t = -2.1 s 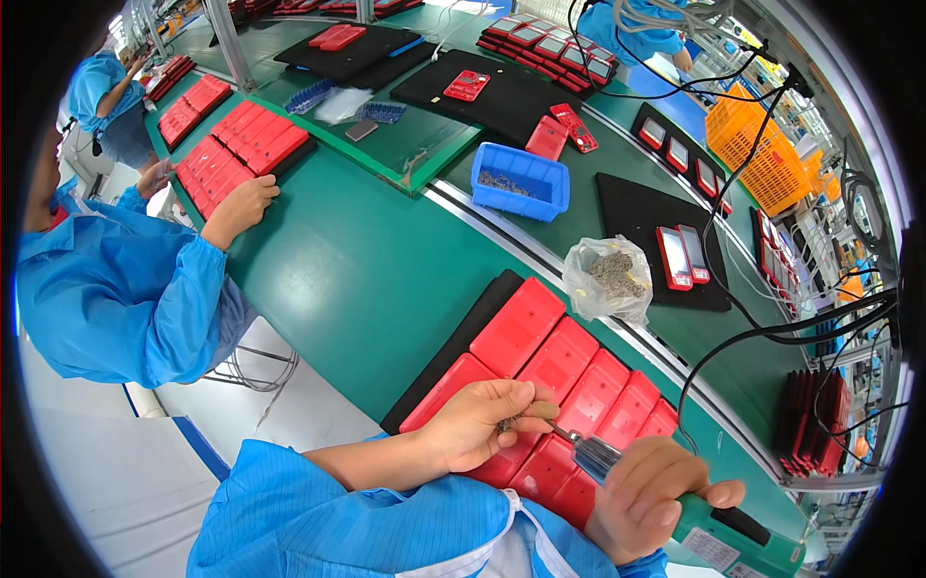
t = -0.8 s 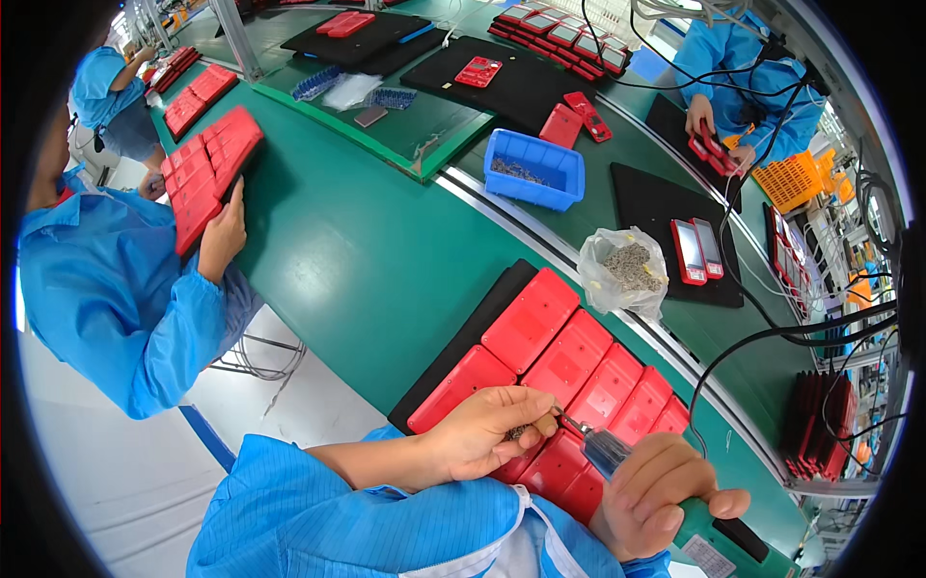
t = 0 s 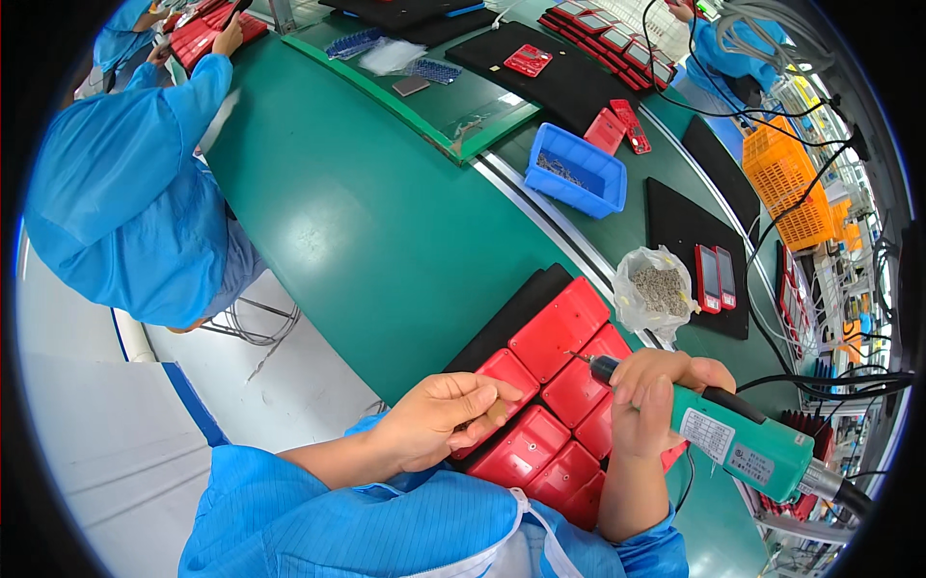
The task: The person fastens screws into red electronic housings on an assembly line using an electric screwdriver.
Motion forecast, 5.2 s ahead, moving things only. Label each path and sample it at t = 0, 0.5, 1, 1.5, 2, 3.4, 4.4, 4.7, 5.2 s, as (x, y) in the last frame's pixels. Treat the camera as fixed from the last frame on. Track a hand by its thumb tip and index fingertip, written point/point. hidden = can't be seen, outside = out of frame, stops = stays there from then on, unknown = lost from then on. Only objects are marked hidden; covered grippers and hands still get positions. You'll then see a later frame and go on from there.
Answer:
green electric screwdriver: (716, 431) (685, 430) (651, 455) (731, 485) (744, 495) (713, 538) (695, 429) (684, 434) (659, 442)
handful of small screws: (466, 426) (465, 420) (470, 427) (508, 421) (516, 433) (513, 441) (458, 422) stops
left hand: (491, 382)/(513, 396) (490, 376)/(498, 395) (498, 389)/(506, 404) (537, 383)/(555, 395) (550, 401)/(563, 414) (554, 409)/(565, 424) (483, 376)/(490, 400) (482, 373)/(484, 406) (491, 386)/(507, 399)
right hand: (660, 382)/(702, 359) (625, 384)/(673, 363) (591, 408)/(630, 395) (718, 480)/(764, 439) (735, 485)/(778, 440) (686, 556)/(760, 521) (633, 375)/(674, 358) (619, 387)/(663, 365) (596, 396)/(639, 379)

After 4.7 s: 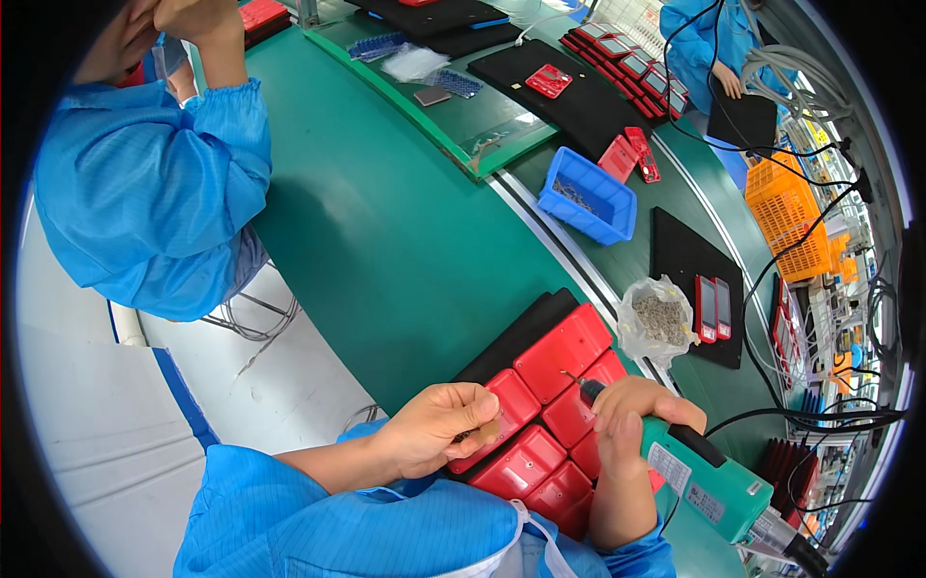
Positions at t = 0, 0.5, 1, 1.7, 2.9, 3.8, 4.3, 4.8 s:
green electric screwdriver: (680, 460) (657, 466) (681, 449) (694, 400) (694, 392) outside outside outside
handful of small screws: (462, 436) (464, 439) (463, 438) hidden hidden (490, 467) (441, 474) (397, 478)
left hand: (489, 392)/(488, 424) (496, 405)/(510, 418) (495, 405)/(506, 418) (496, 412)/(505, 423) (501, 404)/(513, 418) (516, 432)/(526, 461) (503, 449)/(509, 477) (417, 450)/(445, 460)
right hand: (621, 413)/(666, 395) (599, 421)/(644, 408) (623, 405)/(662, 392) (633, 365)/(675, 352) (632, 357)/(671, 341) outside/(725, 554) outside outside/(615, 553)

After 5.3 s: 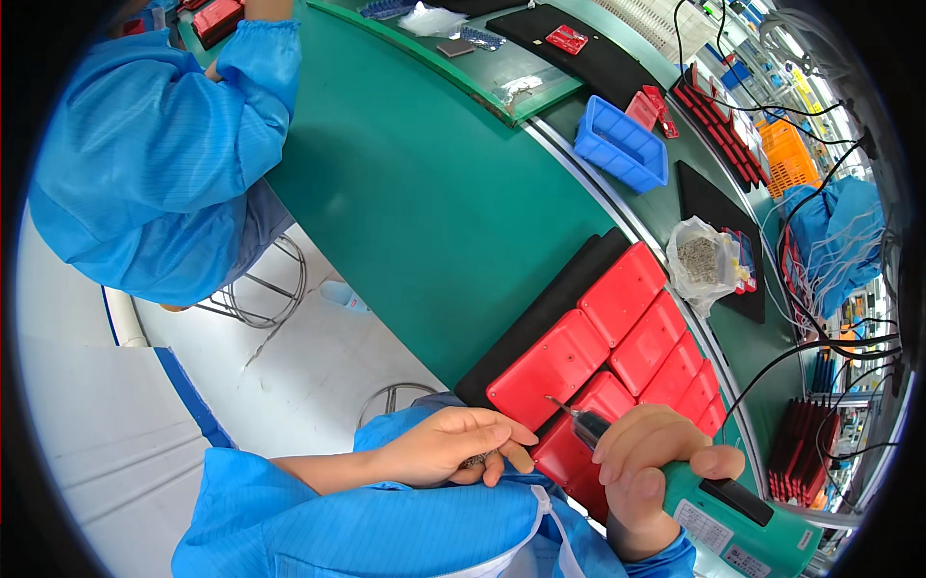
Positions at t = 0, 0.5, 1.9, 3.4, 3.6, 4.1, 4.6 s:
green electric screwdriver: (692, 499) (680, 491) (759, 555) (752, 541) (741, 533) (728, 561) (657, 552)
handful of small screws: (475, 461) (495, 484) hidden hidden hidden (570, 496) (528, 493)
left hand: (505, 424)/(530, 438) (522, 457)/(537, 481) (413, 60)/(409, 57) (279, 300)/(272, 302) (447, 378)/(467, 399) (591, 479)/(606, 483) (556, 474)/(555, 493)
right hand: (623, 468)/(701, 454) (593, 450)/(669, 437) (746, 543)/(776, 520) (745, 531)/(773, 505) (750, 526)/(772, 502) (728, 554)/(754, 534) (667, 550)/(681, 539)

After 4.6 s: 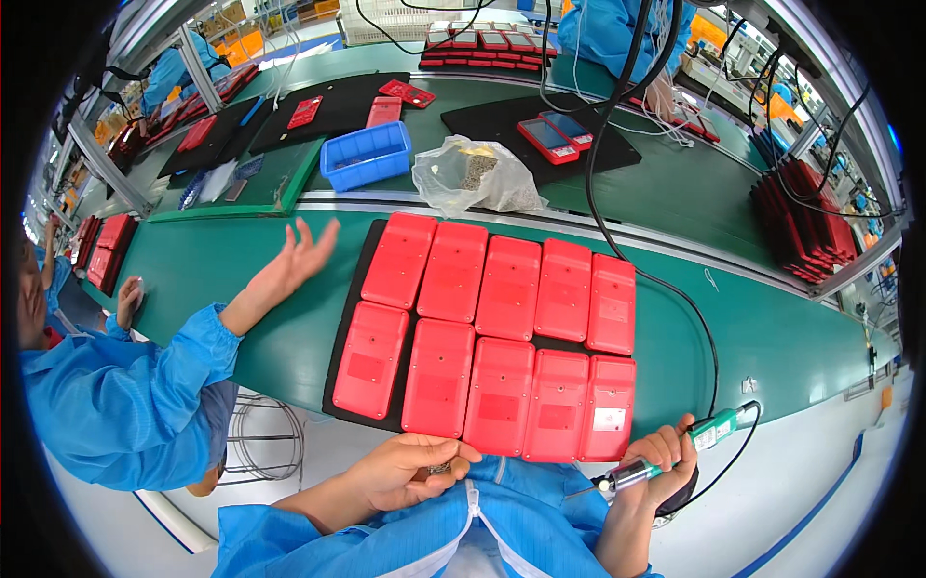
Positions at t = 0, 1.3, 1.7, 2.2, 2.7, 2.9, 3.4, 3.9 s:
green electric screwdriver: (677, 448) (735, 428) (756, 415) (778, 474) (775, 493) (772, 499) (741, 481) (725, 479)
handful of small screws: (438, 468) (555, 382) (554, 392) (562, 429) (566, 442) (567, 455) (572, 479) (571, 479)
left hand: (451, 439)/(475, 457) (561, 333)/(583, 358) (566, 344)/(588, 375) (584, 384)/(598, 417) (595, 401)/(605, 439) (594, 414)/(611, 456) (587, 441)/(610, 468) (582, 435)/(610, 471)
right hand: (690, 437)/(694, 415) (741, 422)/(753, 396) (761, 403)/(769, 372) (774, 457)/(803, 420) (768, 490)/(800, 449) (765, 501)/(799, 463) (702, 458)/(742, 436) (677, 457)/(717, 437)

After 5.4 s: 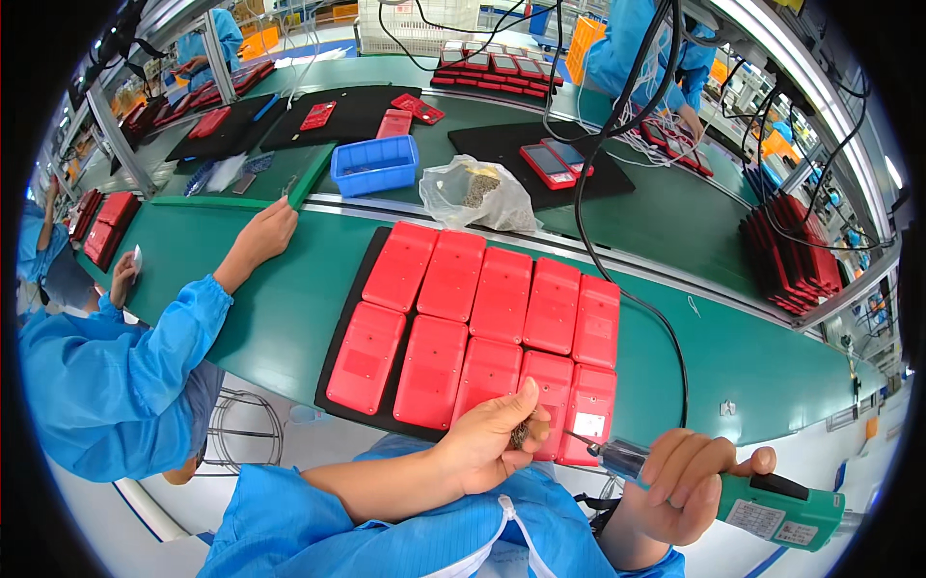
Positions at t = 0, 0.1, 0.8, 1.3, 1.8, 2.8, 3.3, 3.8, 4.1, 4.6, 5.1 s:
green electric screwdriver: (728, 500) (727, 501) (624, 452) hidden hidden hidden hidden (757, 503) (707, 498) (683, 465) (671, 456)
handful of small screws: (519, 433) (520, 433) hidden hidden hidden hidden hidden hidden (497, 499) (518, 479) (518, 481)
left hand: (525, 384)/(542, 415) (526, 384)/(540, 417) (548, 402)/(546, 430) (551, 445)/(540, 444) (555, 488)/(538, 466) (543, 487)/(532, 467) (532, 518)/(522, 494) (523, 470)/(540, 459) (522, 474)/(538, 484) (529, 434)/(557, 469) (531, 435)/(558, 472)
right hand: (714, 479)/(764, 441) (710, 482)/(763, 445) (728, 464)/(741, 443) unknown

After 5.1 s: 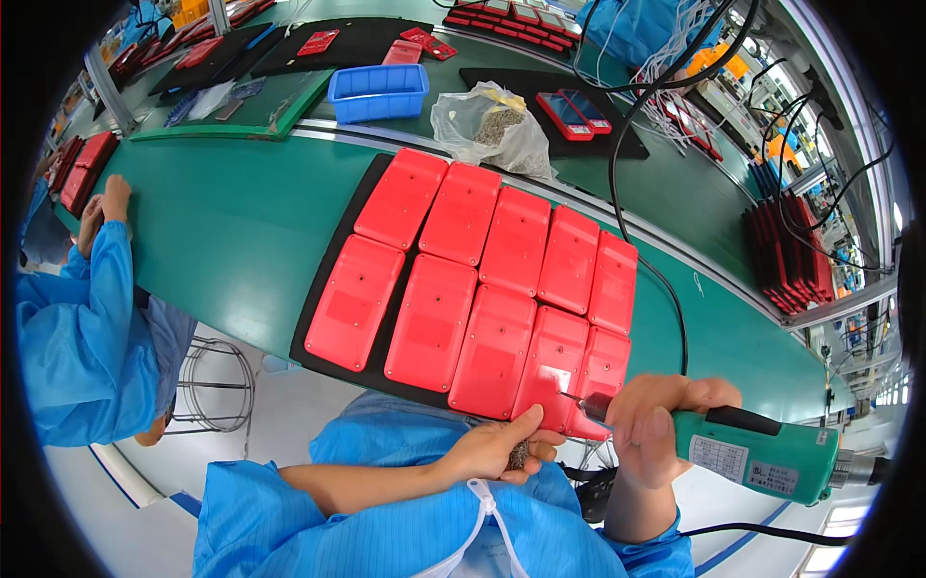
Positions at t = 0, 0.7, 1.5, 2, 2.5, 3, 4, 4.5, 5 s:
green electric screwdriver: (712, 444) (701, 448) (719, 521) (696, 533) (687, 519) (644, 460) (628, 461) (625, 453) (651, 419)
handful of small screws: (518, 455) (498, 451) (469, 445) (471, 456) (470, 460) (469, 463) (468, 452) stops
left hand: (537, 404)/(560, 446) (532, 449)/(554, 452) (484, 394)/(507, 432) (489, 409)/(507, 447) (499, 415)/(513, 450) (489, 426)/(514, 440) (483, 412)/(511, 429) stops
right hand: (650, 410)/(701, 386) (638, 411)/(689, 385) (715, 516)/(777, 456) (669, 533)/(745, 473) (642, 521)/(717, 460) (580, 427)/(645, 402) (586, 452)/(642, 395) (587, 434)/(640, 386) (575, 391)/(634, 365)

